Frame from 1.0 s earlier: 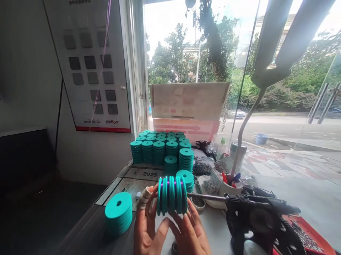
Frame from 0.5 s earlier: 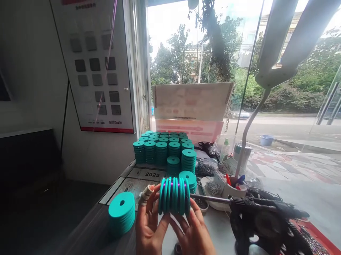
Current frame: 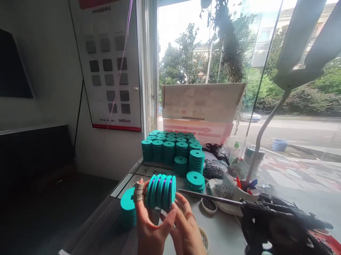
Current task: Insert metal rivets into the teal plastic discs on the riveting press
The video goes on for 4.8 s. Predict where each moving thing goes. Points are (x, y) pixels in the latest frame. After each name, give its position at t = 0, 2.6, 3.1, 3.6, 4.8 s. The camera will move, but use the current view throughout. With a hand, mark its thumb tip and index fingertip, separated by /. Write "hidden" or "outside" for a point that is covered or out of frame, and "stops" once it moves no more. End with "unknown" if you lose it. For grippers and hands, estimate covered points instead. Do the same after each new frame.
teal disc stack with purple thread: (161, 193) (160, 191) (193, 195) (195, 197) (195, 197)
plain teal disc stack: (128, 208) (222, 207) (229, 205) (234, 207) (234, 207)
left hand: (170, 204)/(141, 182) (173, 195)/(147, 179) (197, 209)/(176, 187) (182, 223)/(164, 190) outside/(190, 252)
right hand: (176, 202)/(176, 194) (206, 168)/(223, 170) (243, 185)/(239, 184) (259, 233)/(232, 182) unknown

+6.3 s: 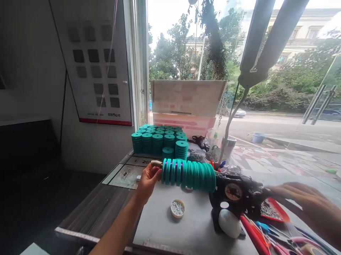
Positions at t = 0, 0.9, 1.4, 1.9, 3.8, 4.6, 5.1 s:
teal disc stack with purple thread: (173, 172) (173, 172) (170, 169) (168, 163) (173, 172) stops
left hand: (162, 169)/(162, 167) (167, 165)/(163, 155) (206, 188)/(209, 161) (210, 194)/(213, 157) (163, 162)/(161, 178) stops

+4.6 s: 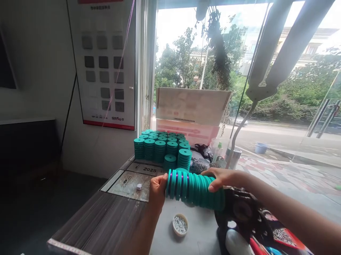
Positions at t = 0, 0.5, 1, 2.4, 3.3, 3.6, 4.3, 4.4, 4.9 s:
right hand: (211, 193)/(204, 188) (210, 202)/(200, 185) (209, 202)/(202, 184) (210, 204)/(203, 181) (184, 227)/(180, 236) (182, 223)/(181, 233) (187, 220)/(187, 220) (185, 223)/(186, 224) outside

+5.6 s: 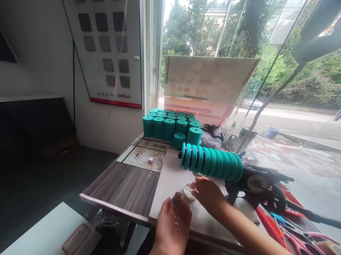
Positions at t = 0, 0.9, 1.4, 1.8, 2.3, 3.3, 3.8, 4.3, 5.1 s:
handful of small white rivets: (176, 222) (190, 220) (170, 223) (179, 222) (190, 197) (191, 194) (193, 201) (202, 206) (200, 198)
left hand: (173, 199)/(177, 195) (189, 186)/(195, 189) (172, 190)/(176, 191) (179, 187)/(184, 190) (190, 172)/(194, 173) (190, 170)/(193, 171) (189, 172)/(197, 170) (195, 174)/(207, 172) (197, 172)/(204, 171)
right hand: (196, 189)/(194, 194) (206, 190)/(202, 195) (206, 182)/(208, 190) (212, 142)/(213, 147) (210, 152)/(211, 157) (209, 152)/(211, 156) (203, 170)/(204, 176) (215, 176)/(221, 187) (215, 152)/(227, 157)

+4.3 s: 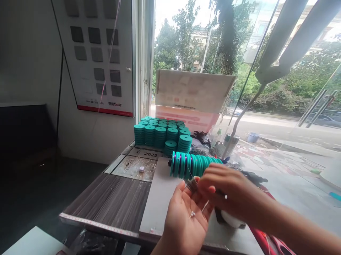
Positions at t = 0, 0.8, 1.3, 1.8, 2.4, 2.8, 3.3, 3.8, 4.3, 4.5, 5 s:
handful of small white rivets: (192, 214) (191, 206) (193, 212) (196, 211) (195, 207) (195, 206) (197, 211) (201, 213) (201, 210) (200, 209) (202, 212)
left hand: (186, 182)/(196, 179) (188, 180)/(193, 179) (185, 181)/(195, 179) (189, 181)/(200, 179) (190, 180)/(198, 179) (190, 179)/(199, 179) (189, 180)/(200, 178) (193, 180)/(203, 179) (195, 179)/(204, 179) (195, 179)/(203, 179) (192, 180)/(204, 180)
right hand: (203, 183)/(208, 193) (204, 160)/(213, 164) (200, 181)/(205, 195) (209, 198)/(211, 214) (208, 159)/(218, 167) (207, 159)/(217, 167) (207, 187)/(211, 198) (216, 172)/(224, 181) (215, 159)/(221, 165) (215, 160)/(220, 165) (210, 197)/(213, 209)

